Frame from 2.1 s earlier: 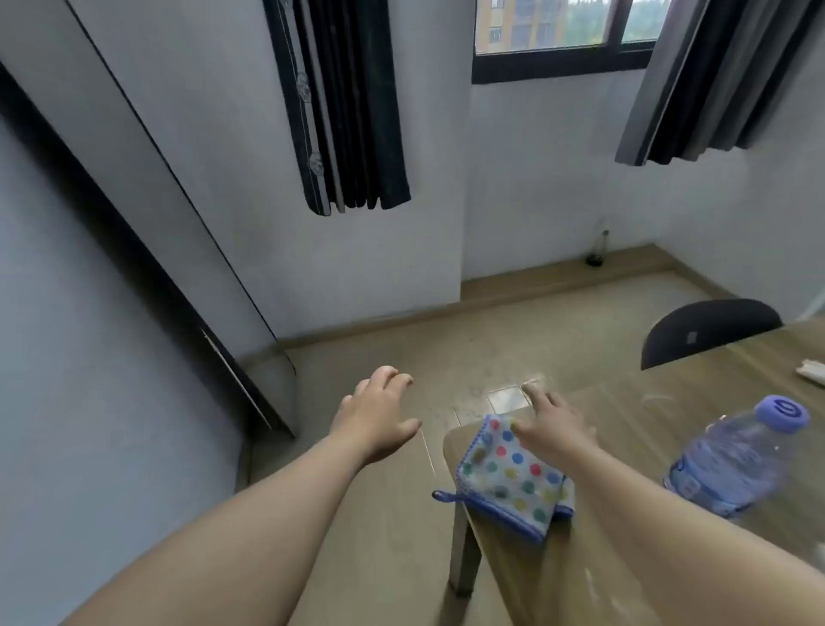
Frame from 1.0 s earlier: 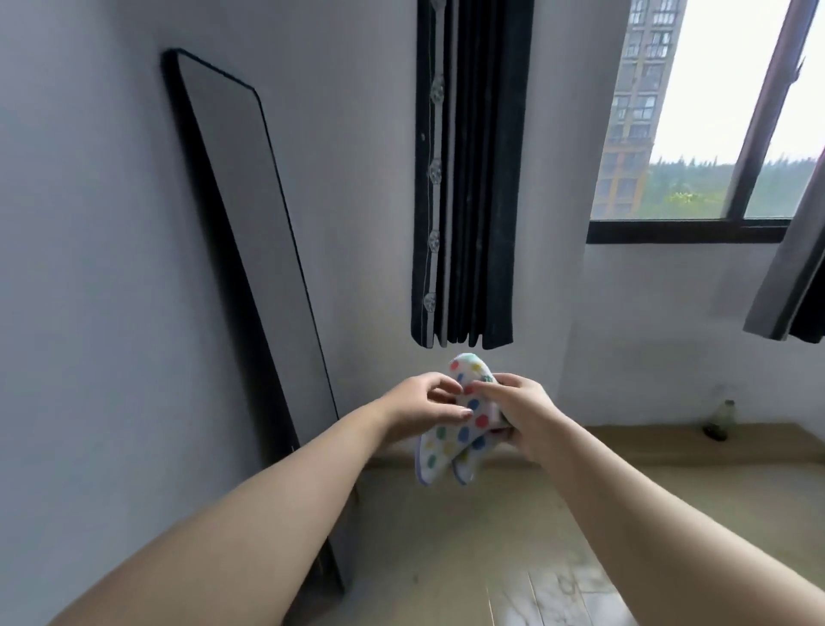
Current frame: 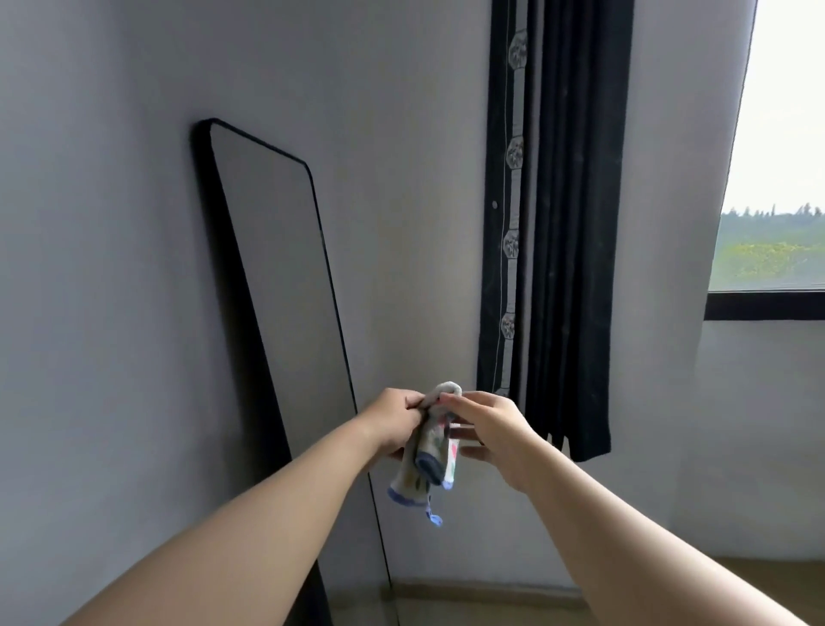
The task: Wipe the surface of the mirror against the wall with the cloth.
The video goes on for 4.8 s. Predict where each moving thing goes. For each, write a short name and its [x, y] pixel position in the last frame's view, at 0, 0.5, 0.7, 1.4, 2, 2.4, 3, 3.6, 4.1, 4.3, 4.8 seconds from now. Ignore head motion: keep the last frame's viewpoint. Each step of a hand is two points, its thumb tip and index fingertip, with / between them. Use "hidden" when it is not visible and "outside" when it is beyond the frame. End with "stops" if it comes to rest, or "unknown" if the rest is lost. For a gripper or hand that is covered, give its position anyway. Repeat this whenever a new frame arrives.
polka-dot cloth with blue trim: [431, 447] [444, 358] [421, 346] [293, 210] [263, 157] [256, 156] [251, 158] [272, 172] [274, 173] [278, 174] [281, 170]
left hand: [421, 408]/[447, 414] [423, 318]/[440, 329] [398, 278]/[402, 287] [217, 142]/[197, 124] [215, 143]/[192, 126] [209, 137]/[196, 124] [210, 138]/[193, 126] [213, 126]/[187, 120] [232, 136]/[201, 136] [232, 144]/[209, 140] [236, 141]/[217, 144]
right hand: [438, 404]/[435, 409] [430, 334]/[427, 350] [436, 306]/[434, 328] [308, 171]/[312, 190] [236, 159]/[225, 128] [232, 152]/[223, 131] [229, 156]/[218, 133] [252, 158]/[251, 146] [258, 169]/[253, 151] [257, 164]/[253, 147] [265, 162]/[257, 147]

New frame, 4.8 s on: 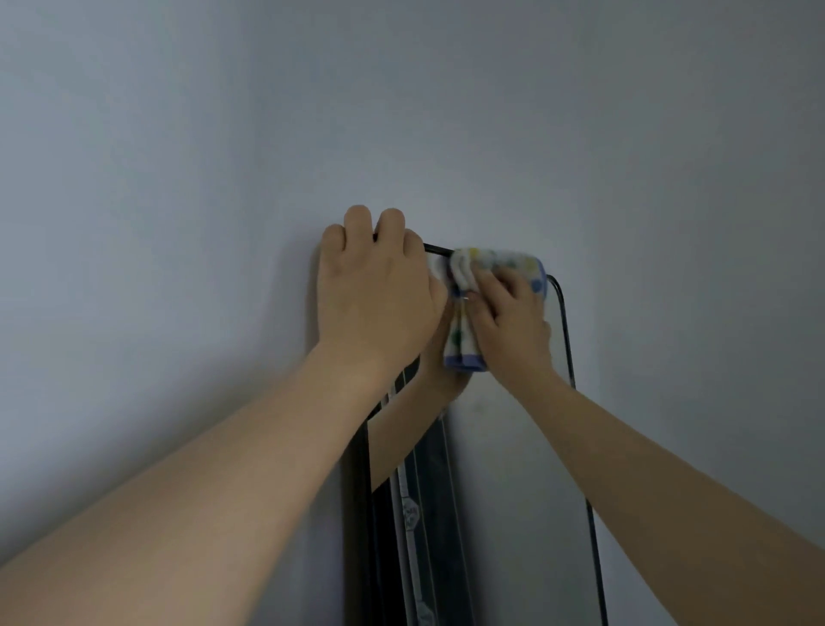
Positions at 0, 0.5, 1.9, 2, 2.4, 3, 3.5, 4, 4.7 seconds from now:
polka-dot cloth with blue trim: [498, 297] [522, 321] [533, 325] [533, 325] [545, 321] [501, 297] [468, 289] [431, 274] [439, 310]
left hand: [410, 263]/[384, 270] [411, 252]/[395, 272] [409, 249]/[393, 263] [409, 250]/[394, 261] [386, 270]/[394, 268] [410, 268]/[396, 266] [401, 344]/[383, 211] [384, 381]/[360, 219] [388, 414]/[358, 236]
right hand: [471, 288]/[469, 265] [491, 286]/[494, 270] [520, 279]/[526, 276] [531, 282]/[532, 276] [529, 284]/[527, 273] [486, 295]/[468, 280] [435, 285]/[429, 244] [414, 276]/[400, 243] [421, 324]/[401, 285]

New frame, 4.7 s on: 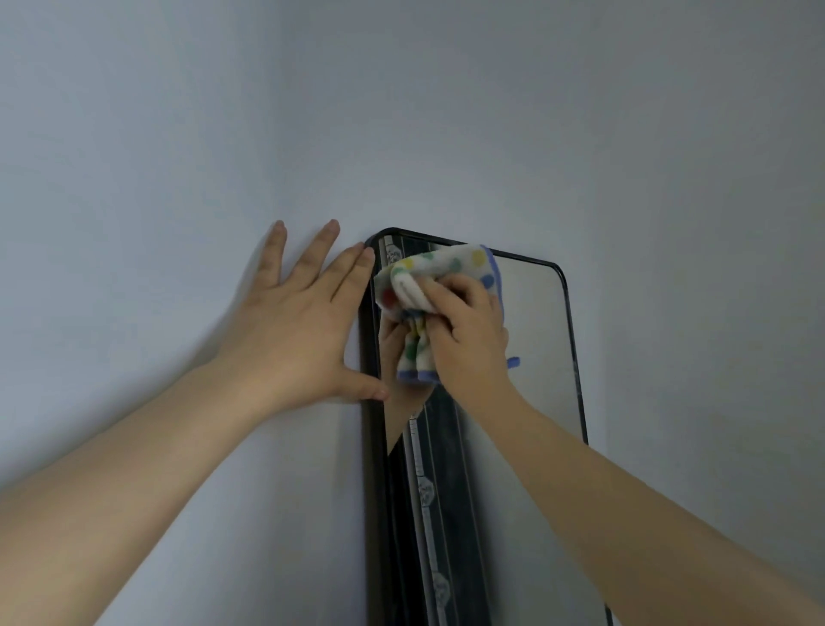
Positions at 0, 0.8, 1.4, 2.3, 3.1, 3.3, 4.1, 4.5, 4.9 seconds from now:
polka-dot cloth with blue trim: [446, 297] [478, 350] [478, 361] [579, 390] [572, 386] [540, 359] [494, 356] [509, 356] [467, 349]
left hand: [401, 386]/[374, 232] [393, 304]/[375, 231] [423, 268]/[393, 244] [424, 262]/[395, 244] [425, 251]/[393, 244] [424, 251]/[394, 244] [434, 277]/[399, 230] [375, 330]/[344, 283] [388, 381]/[362, 329]
right hand: [430, 310]/[412, 275] [469, 362]/[460, 331] [460, 377]/[456, 347] [553, 362]/[559, 362] [551, 366]/[547, 358] [516, 348]/[516, 337] [476, 359]/[470, 335] [489, 341]/[489, 319] [435, 351]/[437, 315]

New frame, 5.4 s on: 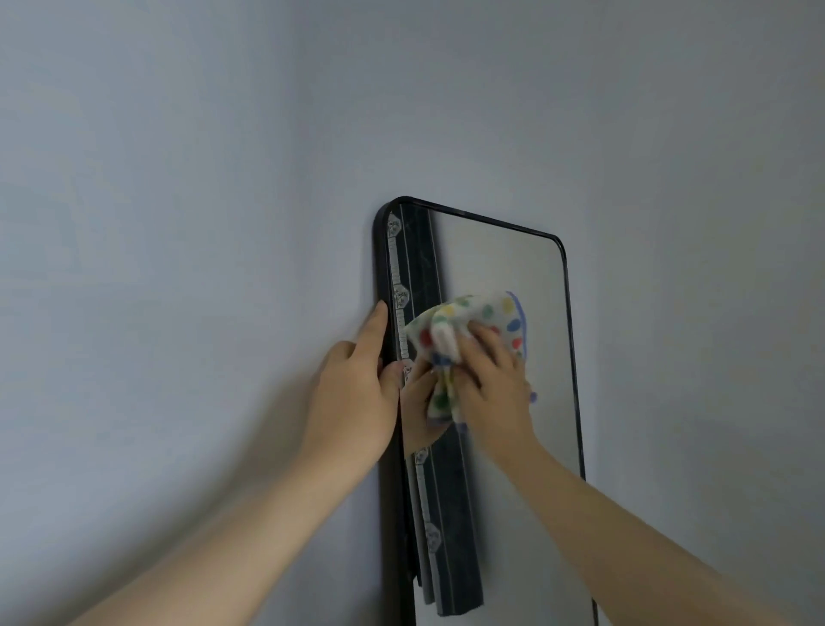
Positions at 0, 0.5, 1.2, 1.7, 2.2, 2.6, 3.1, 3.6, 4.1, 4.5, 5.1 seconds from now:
polka-dot cloth with blue trim: [477, 342] [452, 361] [471, 371] [508, 375] [471, 379] [472, 372] [542, 409] [553, 436] [561, 410] [568, 410] [538, 408]
left hand: [394, 351]/[377, 284] [399, 360]/[378, 292] [399, 369]/[377, 310] [401, 378]/[378, 316] [416, 389]/[385, 327] [416, 395]/[382, 334] [401, 391]/[377, 334] [399, 391]/[375, 337] [404, 395]/[385, 339] stops
right hand: [460, 361]/[452, 324] [428, 404]/[414, 355] [456, 399]/[441, 350] [473, 372]/[481, 336] [450, 411]/[441, 354] [455, 401]/[449, 350] [521, 396]/[524, 381] [533, 408]/[534, 403] [538, 375]/[537, 376] [556, 373]/[548, 395] [500, 418]/[505, 371]

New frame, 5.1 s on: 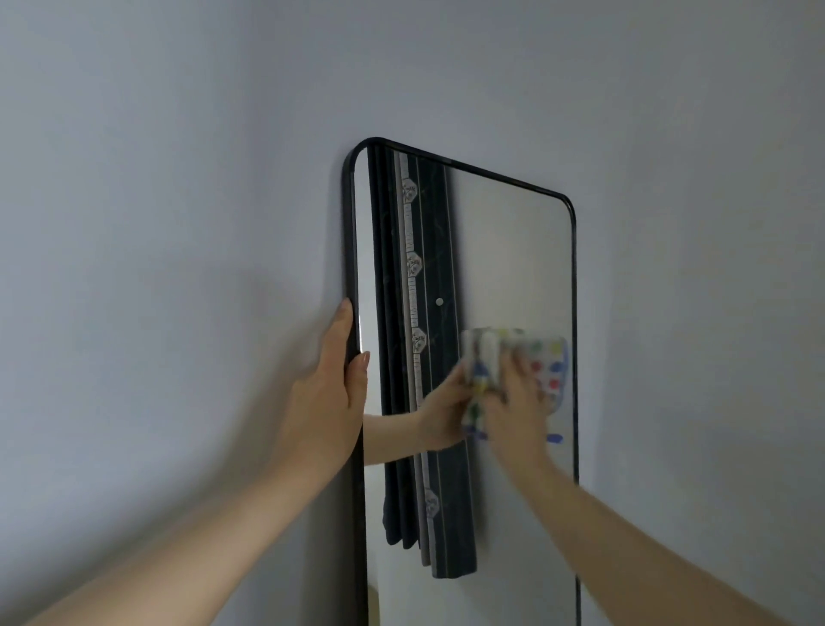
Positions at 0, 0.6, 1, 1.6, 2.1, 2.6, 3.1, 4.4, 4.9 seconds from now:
polka-dot cloth with blue trim: [522, 374] [460, 338] [450, 338] [432, 372] [470, 375] [428, 416] [496, 389] [431, 387] [499, 390]
left hand: [364, 349]/[344, 290] [362, 358]/[340, 294] [362, 365]/[342, 301] [362, 374]/[350, 311] [362, 386]/[351, 325] [363, 388]/[352, 326] [361, 391]/[350, 332] [365, 394]/[346, 334] [366, 397]/[345, 336]
right hand: [480, 382]/[492, 335] [430, 359]/[433, 304] [421, 366]/[421, 305] [408, 419]/[402, 360] [447, 391]/[455, 342] [405, 485]/[392, 419] [473, 401]/[485, 359] [417, 455]/[398, 388] [461, 405]/[478, 348]

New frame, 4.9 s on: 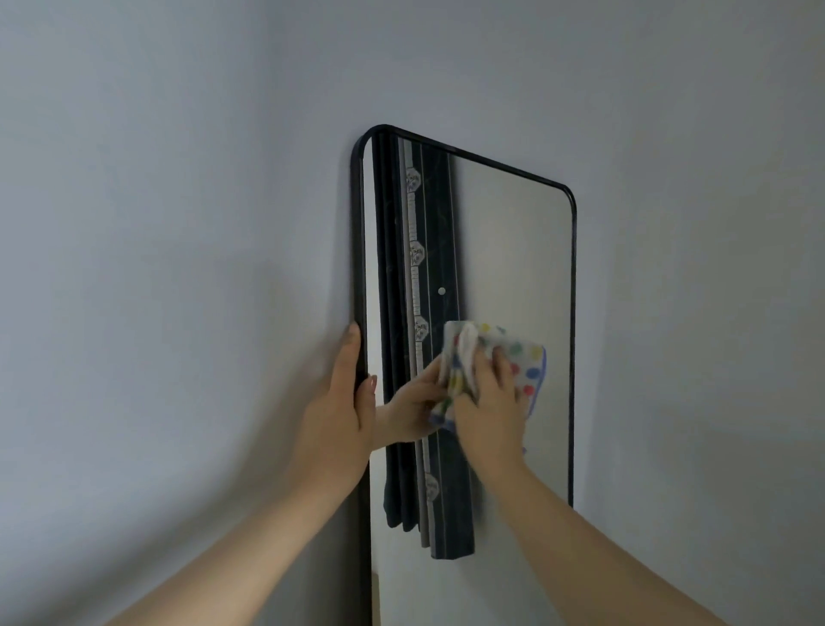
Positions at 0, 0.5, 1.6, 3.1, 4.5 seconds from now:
polka-dot cloth with blue trim: [498, 372] [437, 365] [496, 361] [489, 386] [456, 407]
left hand: [372, 375]/[352, 316] [373, 373]/[358, 315] [372, 375]/[356, 322] [370, 381]/[355, 328] [369, 399]/[355, 341]
right hand: [461, 385]/[479, 332] [419, 423]/[410, 356] [467, 369]/[477, 329] [458, 388]/[466, 356] [433, 459]/[426, 413]

